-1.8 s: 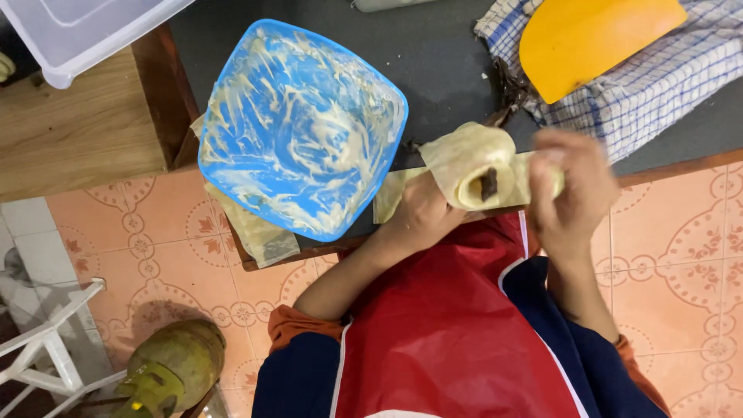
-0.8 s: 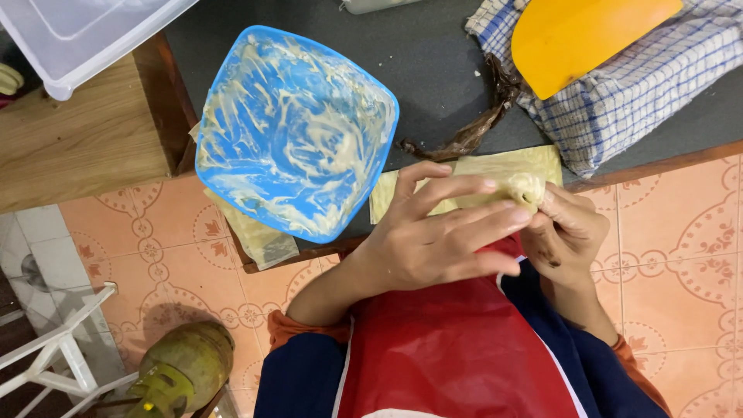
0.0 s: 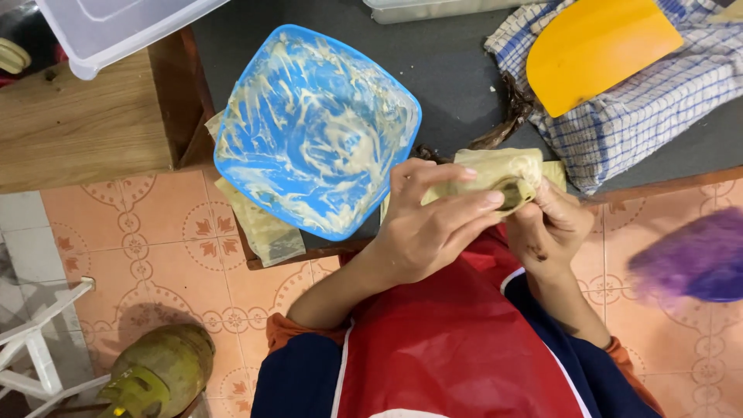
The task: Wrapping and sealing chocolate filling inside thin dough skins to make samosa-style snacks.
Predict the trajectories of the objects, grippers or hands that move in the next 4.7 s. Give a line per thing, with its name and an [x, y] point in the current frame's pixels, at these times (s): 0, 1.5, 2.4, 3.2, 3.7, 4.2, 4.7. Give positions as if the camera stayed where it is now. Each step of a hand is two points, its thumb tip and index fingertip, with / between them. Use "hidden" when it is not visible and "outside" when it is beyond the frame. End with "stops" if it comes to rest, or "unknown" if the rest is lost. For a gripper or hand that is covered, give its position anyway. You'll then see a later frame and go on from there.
chocolate-filled dough samosa: [502, 180] [327, 140] [329, 156] [357, 159] [375, 175] [348, 183] [375, 213]
left hand: [496, 219]/[492, 202] [347, 168]/[339, 143] [360, 177]/[328, 156] [370, 196]/[373, 169] [381, 211]/[386, 179] [390, 233]/[354, 188] [372, 236]/[354, 222]
right hand: [524, 204]/[522, 171] [447, 143]/[433, 120] [367, 171]/[343, 162] [392, 174]/[405, 130] [401, 158]/[419, 122] [390, 211]/[410, 136] [398, 185]/[402, 123]

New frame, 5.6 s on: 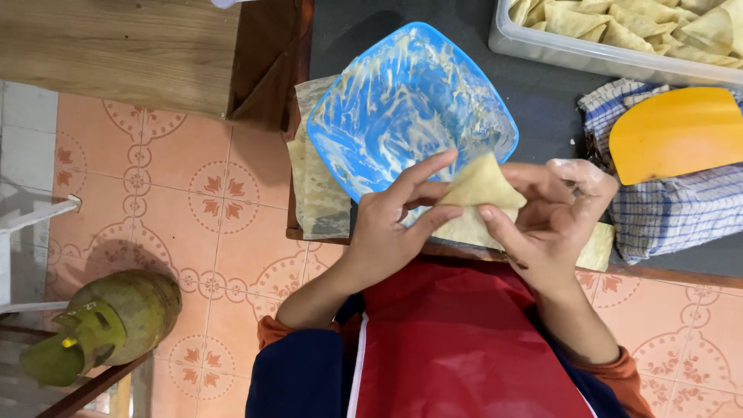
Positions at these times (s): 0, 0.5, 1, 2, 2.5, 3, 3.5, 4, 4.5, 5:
chocolate-filled dough samosa: [482, 188] [474, 251] [461, 240] [412, 150] [386, 133] [411, 137] [448, 161] [429, 164] [421, 144] [411, 144]
left hand: [461, 213]/[448, 151] [430, 254]/[456, 230] [435, 243]/[464, 208] [430, 193]/[413, 142] [387, 158]/[386, 118] [426, 173]/[412, 129] [458, 214]/[440, 141] [437, 208]/[419, 137] [430, 184]/[419, 130] [422, 182]/[412, 134]
right hand: [483, 210]/[557, 175] [495, 257]/[510, 215] [469, 242]/[485, 209] [529, 137]/[450, 166] [445, 202]/[431, 176] [512, 140]/[484, 196] [441, 245]/[429, 180] [446, 204]/[461, 182] [521, 126]/[488, 129] [476, 174]/[476, 174]

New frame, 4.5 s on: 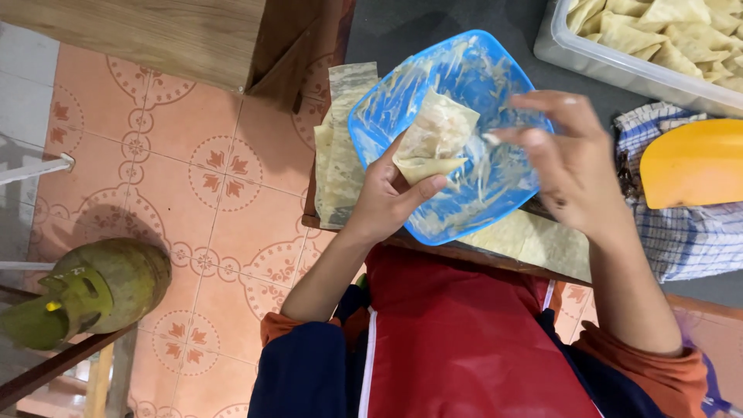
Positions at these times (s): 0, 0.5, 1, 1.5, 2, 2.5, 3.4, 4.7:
chocolate-filled dough samosa: [434, 139] [425, 139] [460, 165] [471, 181] [456, 172] [445, 163] [425, 177] [423, 178]
left hand: [443, 180]/[433, 125] [435, 178]/[426, 128] [461, 212]/[458, 145] [469, 234]/[474, 156] [450, 220]/[449, 145] [447, 206]/[442, 144] [424, 219]/[421, 151] [426, 223]/[427, 159]
right hand: [545, 124]/[506, 126] [494, 171]/[491, 171] [473, 211]/[470, 137] [477, 227]/[487, 146] [499, 242]/[500, 188] [491, 218]/[494, 176] [539, 156]/[502, 142] [490, 188]/[465, 186]

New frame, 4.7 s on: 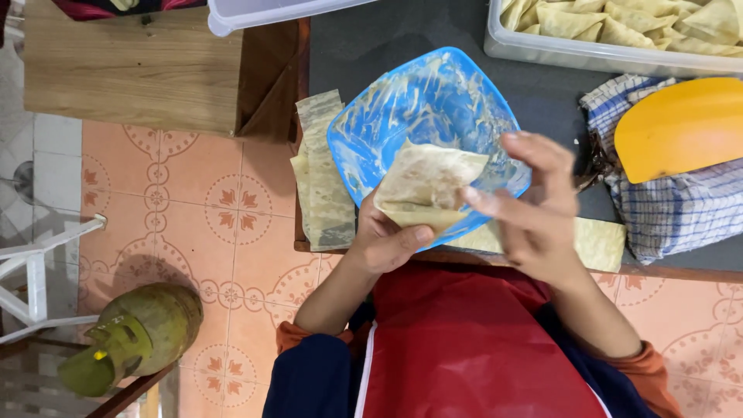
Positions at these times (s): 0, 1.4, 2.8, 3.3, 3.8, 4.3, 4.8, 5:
chocolate-filled dough samosa: [427, 186] [483, 186] [494, 205] [501, 206] [485, 231] [493, 210] [485, 208] [496, 214]
left hand: [430, 231]/[432, 166] [459, 210]/[469, 194] [454, 195]/[459, 181] [480, 219]/[481, 204] [480, 250]/[491, 246] [476, 221]/[481, 217] [462, 198]/[466, 184] [460, 197]/[453, 188]
right hand: [498, 193]/[468, 193] [505, 199]/[556, 164] [513, 213]/[574, 179] [543, 208]/[579, 163] [505, 248]/[484, 189] [501, 216]/[513, 153] [522, 215]/[558, 183] [545, 205]/[584, 173]

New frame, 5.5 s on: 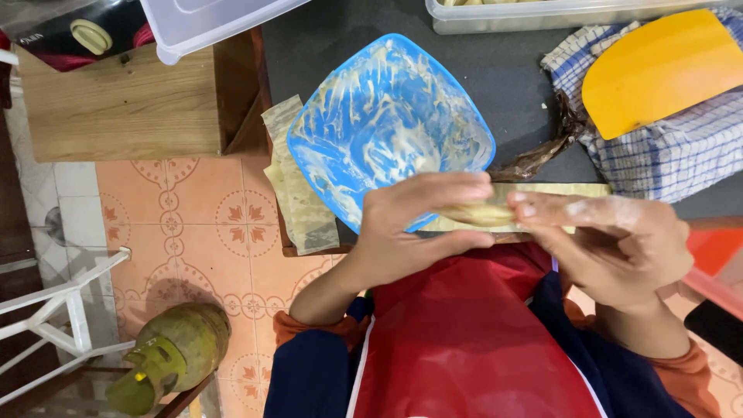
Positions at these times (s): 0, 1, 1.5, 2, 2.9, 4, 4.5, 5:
chocolate-filled dough samosa: [482, 212] [436, 236] [438, 230] [424, 240] [439, 238] outside hidden hidden
thin dough skin strip: [522, 200] [522, 200] [522, 200] [522, 200] [522, 200] [522, 200] [601, 199] [583, 211]
left hand: [485, 235]/[480, 190] [423, 245]/[426, 229] [421, 246]/[415, 227] [428, 259]/[421, 222] [446, 255]/[445, 222] outside [519, 250]/[527, 234] [548, 247]/[551, 220]
right hand: [542, 217]/[575, 189] [446, 187]/[451, 190] [528, 209]/[456, 234] [492, 241]/[443, 227] [470, 251]/[478, 228] [621, 254]/[650, 236] [581, 231]/[616, 203] [554, 254]/[583, 226]

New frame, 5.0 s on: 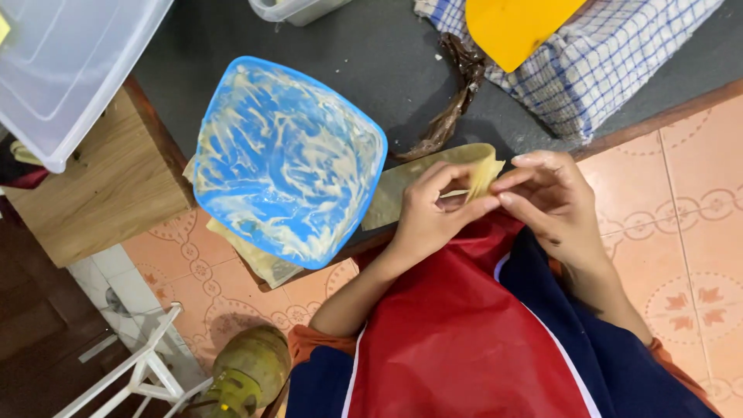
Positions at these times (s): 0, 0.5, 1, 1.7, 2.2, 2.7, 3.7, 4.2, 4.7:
thin dough skin strip: [470, 174] [486, 194] [468, 192] [431, 235] [416, 157] [432, 158] [474, 206] [444, 254] hidden
left hand: [490, 201]/[483, 170] [492, 219]/[487, 210] [452, 224]/[450, 222] [420, 285]/[417, 279] [367, 227]/[338, 186] [356, 208]/[347, 192] [390, 284]/[396, 288] [378, 317]/[414, 298] [363, 258]/[384, 240]
right hand: [504, 202]/[519, 161] [502, 219]/[530, 162] [494, 189]/[520, 151] [471, 285]/[479, 220] [417, 169]/[443, 118] [390, 205]/[401, 127] [452, 224]/[466, 157] [446, 264]/[451, 234] [443, 321]/[424, 314]

